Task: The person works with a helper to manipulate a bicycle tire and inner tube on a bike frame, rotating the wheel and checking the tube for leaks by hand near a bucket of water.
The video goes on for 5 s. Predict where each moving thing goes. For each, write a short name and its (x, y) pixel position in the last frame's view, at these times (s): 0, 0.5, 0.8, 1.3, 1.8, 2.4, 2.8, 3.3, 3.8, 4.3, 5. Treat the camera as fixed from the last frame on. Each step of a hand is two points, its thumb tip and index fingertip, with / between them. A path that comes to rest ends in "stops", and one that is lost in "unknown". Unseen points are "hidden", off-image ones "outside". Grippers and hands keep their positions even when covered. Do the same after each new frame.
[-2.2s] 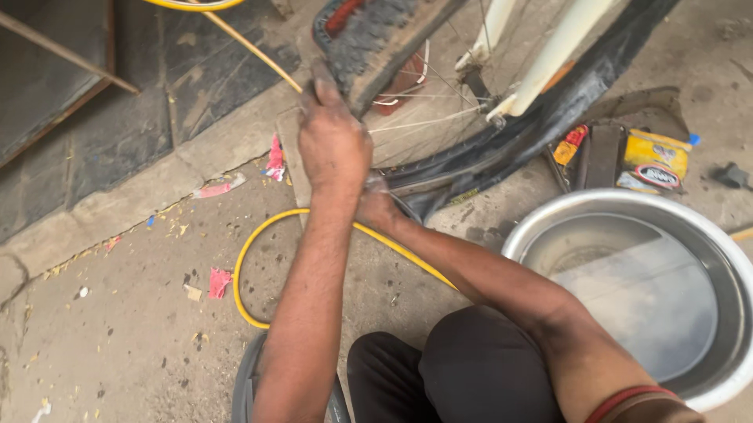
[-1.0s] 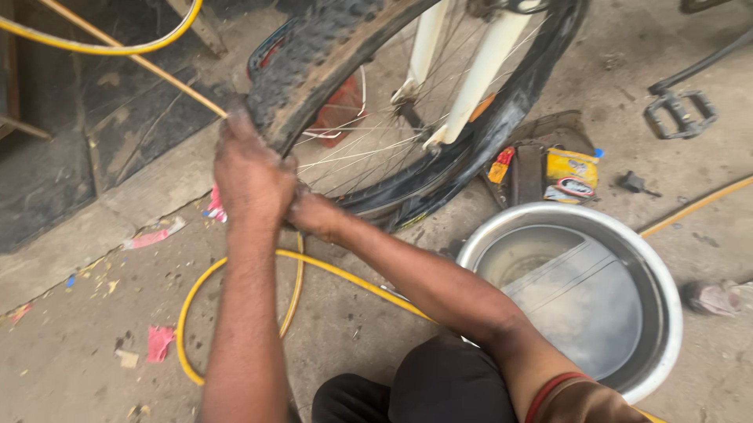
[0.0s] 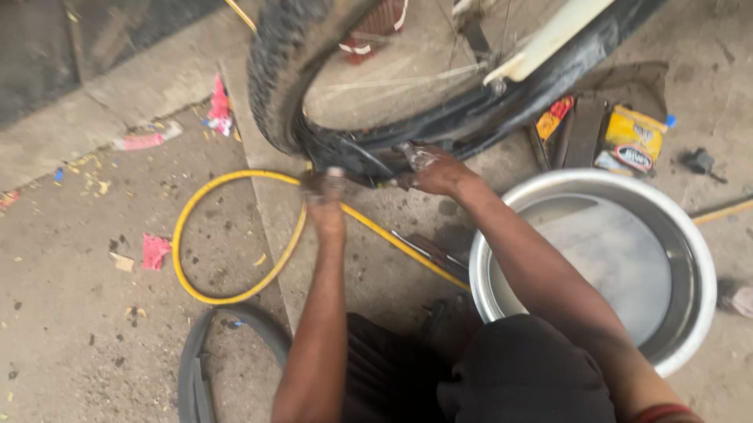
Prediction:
bicycle wheel with knobby tire: (292, 59) (292, 59) (292, 59) (292, 59) (292, 59) (286, 55) (289, 52) (289, 59) (286, 60) (287, 52) (298, 44)
black deflated inner tube: (435, 135) (448, 149) (427, 166) (425, 184) (441, 200) (434, 160) (428, 158) (433, 172) (419, 160) (419, 154) (426, 157)
left hand: (340, 171)/(310, 163) (374, 173)/(352, 160) (354, 186)/(350, 181) (367, 172)/(349, 163) (384, 191)/(385, 183) (323, 121)/(235, 110) (305, 140)/(255, 116) (300, 154)/(247, 130) (309, 141)/(246, 130) (301, 155)/(252, 129) (316, 149)/(281, 122)
right hand: (393, 181)/(400, 148) (415, 179)/(422, 182) (411, 202)/(402, 182) (421, 197)/(425, 180) (387, 219)/(402, 178) (371, 148)/(382, 125) (366, 151)/(369, 138) (362, 162)/(362, 161) (353, 194)/(352, 156) (341, 188)/(338, 151) (319, 191)/(313, 177)

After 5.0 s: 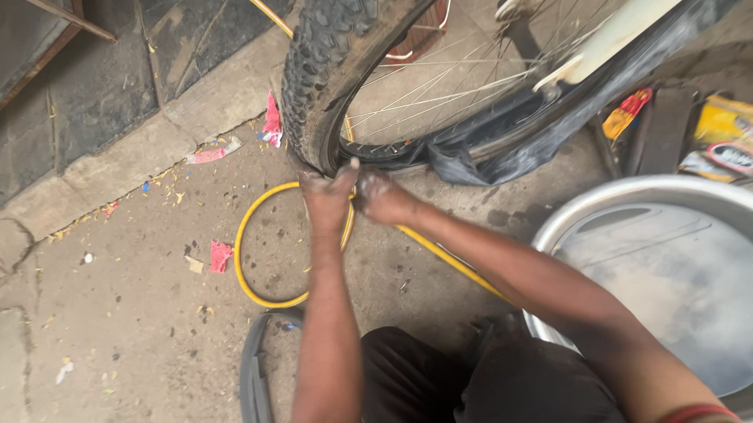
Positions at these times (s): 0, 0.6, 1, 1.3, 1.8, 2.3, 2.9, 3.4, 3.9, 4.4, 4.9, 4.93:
bicycle wheel with knobby tire: (329, 71) outside outside outside outside outside outside (371, 75) (397, 73) (378, 77) stops
black deflated inner tube: (465, 167) (507, 157) (507, 157) (507, 157) (507, 157) (507, 157) (507, 157) (507, 157) (545, 130) (523, 117) (513, 115) (511, 117)
left hand: (353, 166)/(319, 142) (358, 147)/(357, 136) (411, 38)/outside (408, 21)/outside (417, 20)/outside (382, 74)/(344, 27) (398, 127)/(358, 85) (402, 123)/(356, 119) (404, 144)/(373, 127) (393, 155)/(379, 139) (390, 162)/(372, 139) (390, 161)/(371, 137)
right hand: (358, 205)/(353, 192) outside outside outside outside outside outside (509, 66)/(523, 23) (491, 137)/(488, 130) (471, 142)/(473, 125) (465, 134)/(464, 122) (464, 140)/(464, 132)

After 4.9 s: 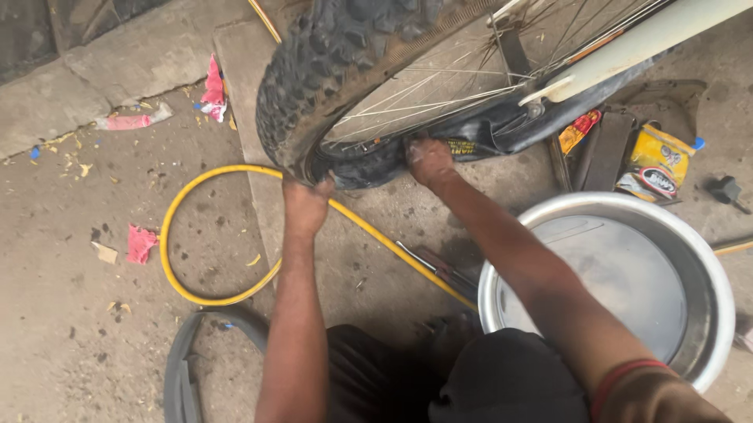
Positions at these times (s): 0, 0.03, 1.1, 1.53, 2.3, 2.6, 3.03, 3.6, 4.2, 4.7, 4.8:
bicycle wheel with knobby tire: (324, 76) (325, 78) (324, 72) (309, 64) (320, 19) (313, 20) (307, 40) (303, 43) (314, 51) (323, 57) (323, 60)
black deflated inner tube: (459, 139) (457, 140) (455, 135) (452, 135) (489, 128) (487, 129) (505, 134) (487, 121) (451, 135) (433, 138) (442, 127)
left hand: (331, 177)/(313, 149) (332, 176)/(312, 148) (334, 172)/(314, 146) (329, 169)/(305, 148) (325, 146)/(271, 114) (328, 145)/(275, 114) (327, 151)/(281, 121) (328, 144)/(269, 123) (337, 155)/(293, 136) (339, 170)/(328, 153) (340, 172)/(326, 153)
right hand: (410, 150)/(410, 136) (409, 156)/(409, 146) (368, 172)/(368, 172) (356, 195)/(355, 164) (512, 146)/(529, 136) (553, 113)/(564, 113) (579, 126)/(588, 123) (457, 137)/(453, 132) (465, 156)/(455, 132) (452, 167)/(442, 139) (430, 165)/(428, 140)

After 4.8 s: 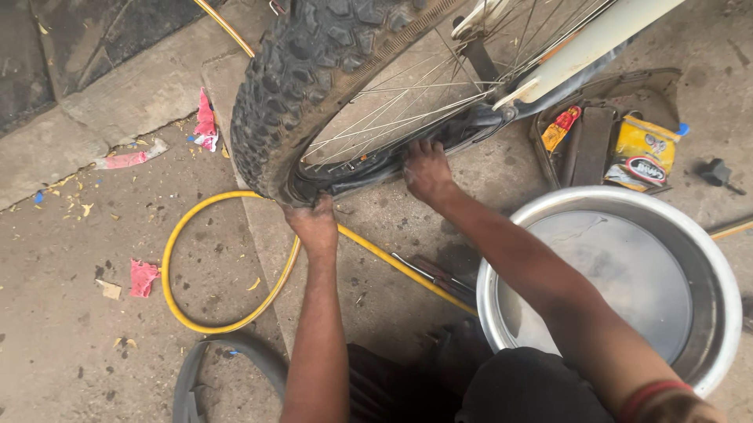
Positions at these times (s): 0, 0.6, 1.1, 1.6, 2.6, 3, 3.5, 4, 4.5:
bicycle wheel with knobby tire: (294, 88) (290, 95) (302, 65) (334, 47) outside outside outside outside outside
black deflated inner tube: (424, 139) (426, 141) (441, 136) (445, 143) (473, 111) stops
left hand: (323, 194)/(307, 177) (328, 196)/(309, 178) (331, 193)/(303, 182) (317, 171)/(249, 166) outside outside outside outside outside
right hand: (415, 178)/(410, 153) (378, 200)/(376, 170) (357, 199)/(354, 174) (332, 210)/(324, 182) outside outside outside outside outside

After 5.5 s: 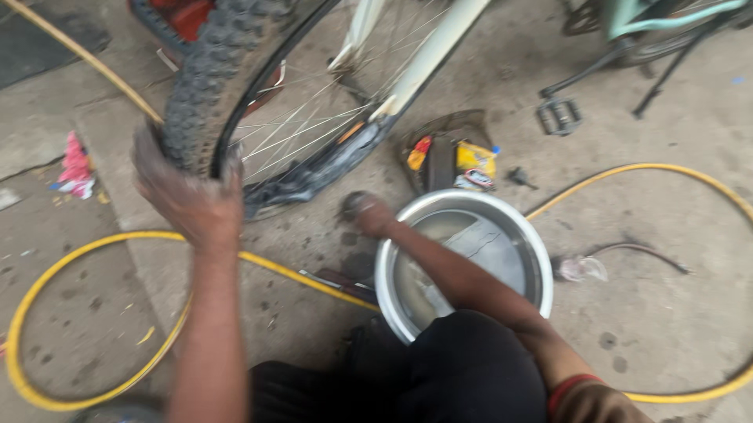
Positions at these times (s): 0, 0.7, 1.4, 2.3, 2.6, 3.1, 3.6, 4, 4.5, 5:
bicycle wheel with knobby tire: (218, 76) (170, 156) (180, 157) (145, 148) (159, 145) (188, 134) (180, 123) (178, 93) (141, 113) (124, 152)
black deflated inner tube: (318, 174) (304, 175) (307, 173) (318, 186) (309, 192) (326, 157) (319, 149) (311, 166) (290, 188) (281, 190)
left hand: (246, 150)/(149, 128) (210, 195)/(130, 192) (216, 214)/(124, 203) (219, 240)/(140, 223) (230, 238)/(141, 228) (217, 236)/(130, 222) (213, 231)/(134, 218) (208, 187)/(120, 148) (195, 192)/(101, 182) (196, 209)/(137, 225)
right hand: (352, 226)/(348, 212) (282, 231)/(269, 202) (240, 217)/(242, 216) (231, 265)/(212, 245) (221, 271)/(214, 259) (245, 226)/(212, 200) (218, 236)/(188, 206) (232, 236)/(213, 222) (293, 223)/(294, 194) (290, 192)/(288, 178)

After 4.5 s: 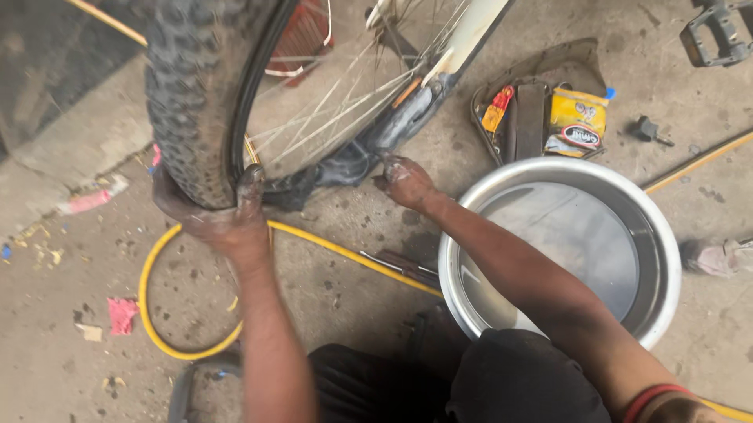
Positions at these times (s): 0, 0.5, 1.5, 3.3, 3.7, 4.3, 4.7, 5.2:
bicycle wheel with knobby tire: (200, 94) (203, 127) (188, 119) (302, 57) (306, 80) (273, 90) (276, 105) (245, 113)
black deflated inner tube: (365, 153) (363, 150) (353, 152) (385, 152) (393, 145) (375, 148) (360, 160) (336, 168)
left hand: (260, 172)/(177, 169) (271, 180)/(223, 197) (263, 169)/(225, 177) (325, 61)/(259, 29) (336, 98)/(263, 31) (366, 204)/(349, 181) (346, 209)/(339, 194) (365, 226)/(325, 200)
right hand: (372, 184)/(375, 151) (372, 147)/(371, 131) (366, 174)/(361, 139) (308, 197)/(304, 182) (406, 161)/(401, 153) (422, 177)/(415, 139) (382, 223)/(383, 190) (352, 250)/(337, 235)

